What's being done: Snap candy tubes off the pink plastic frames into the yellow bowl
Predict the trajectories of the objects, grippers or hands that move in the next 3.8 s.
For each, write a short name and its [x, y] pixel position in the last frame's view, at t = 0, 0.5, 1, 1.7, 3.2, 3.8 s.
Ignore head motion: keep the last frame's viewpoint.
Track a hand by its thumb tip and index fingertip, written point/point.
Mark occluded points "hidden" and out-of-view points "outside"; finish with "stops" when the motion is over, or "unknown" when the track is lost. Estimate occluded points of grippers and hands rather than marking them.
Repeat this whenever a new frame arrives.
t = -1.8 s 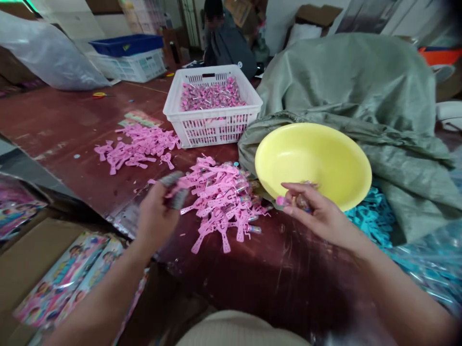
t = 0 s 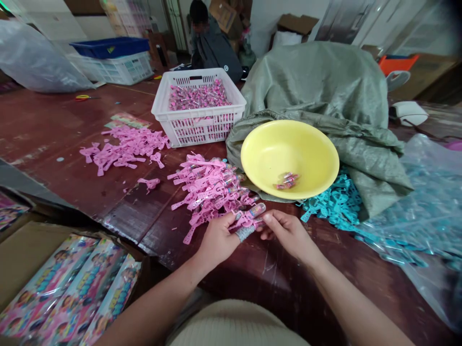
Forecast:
pink plastic frame: [246, 220] [201, 169] hidden hidden hidden hidden
pink plastic frame: hidden hidden [148, 168] [209, 236] [239, 232] [239, 230]
left hand: [251, 227]/[249, 223] [207, 175]/[200, 168] [153, 183]/[153, 168] [220, 233]/[218, 222] [227, 240]/[240, 234] [244, 236]/[243, 232]
right hand: [263, 219]/[259, 220] [273, 184]/[272, 174] [278, 175]/[274, 171] [257, 221]/[250, 207] [256, 238]/[249, 226] [256, 236]/[250, 225]

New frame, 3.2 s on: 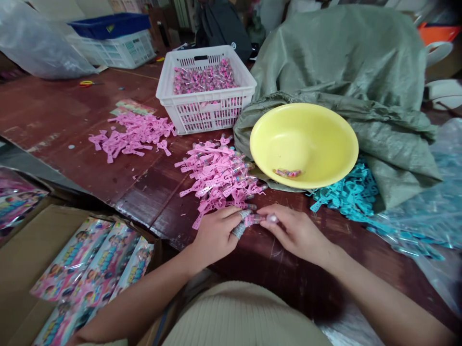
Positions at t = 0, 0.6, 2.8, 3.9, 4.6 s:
pink plastic frame: hidden hidden [144, 148] [258, 219] [256, 220]
left hand: [235, 226]/[248, 221] [252, 223]/[251, 219] [145, 150]/[146, 148] [244, 227]/[255, 227] [251, 225]/[260, 228]
right hand: [266, 225]/[257, 213] [265, 224]/[259, 212] [286, 157]/[286, 155] [275, 227]/[260, 215] [267, 226]/[260, 215]

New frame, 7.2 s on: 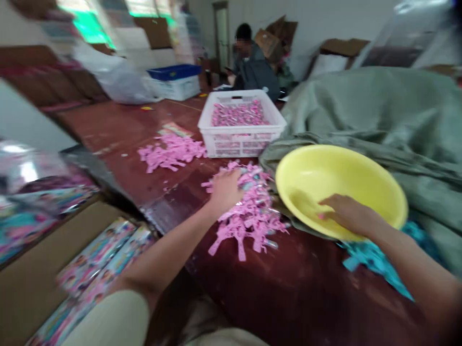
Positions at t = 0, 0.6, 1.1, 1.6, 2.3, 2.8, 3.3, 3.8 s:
yellow plastic bowl: [341, 190] [341, 190] [341, 190] [341, 190] [341, 190] [341, 190] [337, 186] [251, 76]
pink plastic frame: hidden [164, 167] [223, 205] [251, 224] [255, 227] [234, 200] [191, 163] [194, 166]
clear candy tube with pink cap: [324, 215] [289, 207] [248, 198] [258, 220] [266, 217] [240, 192] [185, 154] [188, 158]
left hand: [244, 191]/[241, 182] [167, 168]/[156, 167] [220, 205]/[223, 205] [240, 228]/[244, 236] [244, 233]/[247, 228] [219, 204]/[224, 197] [195, 171]/[196, 165] [196, 173]/[197, 172]

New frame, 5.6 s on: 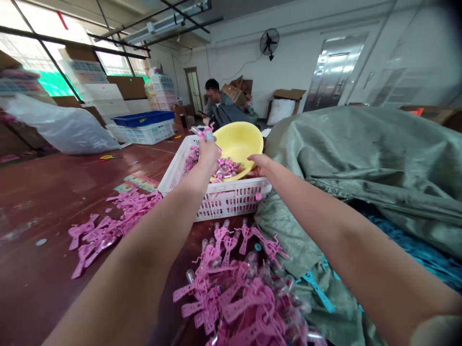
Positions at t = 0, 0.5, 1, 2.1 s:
yellow plastic bowl: hidden hidden [380, 256] outside
pink plastic frame: hidden [151, 141] outside hidden

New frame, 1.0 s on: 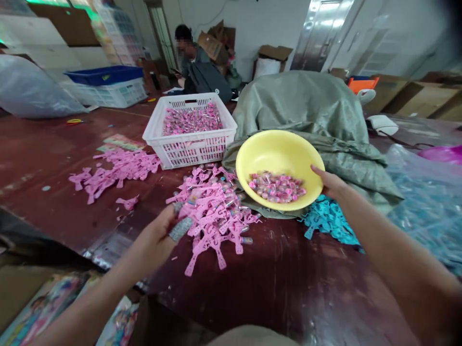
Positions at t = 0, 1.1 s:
pink plastic frame: [183, 206] [241, 239]
left hand: [191, 227]/[190, 220] [251, 247]/[249, 240]
right hand: [311, 167]/[304, 173] [267, 249]/[256, 235]

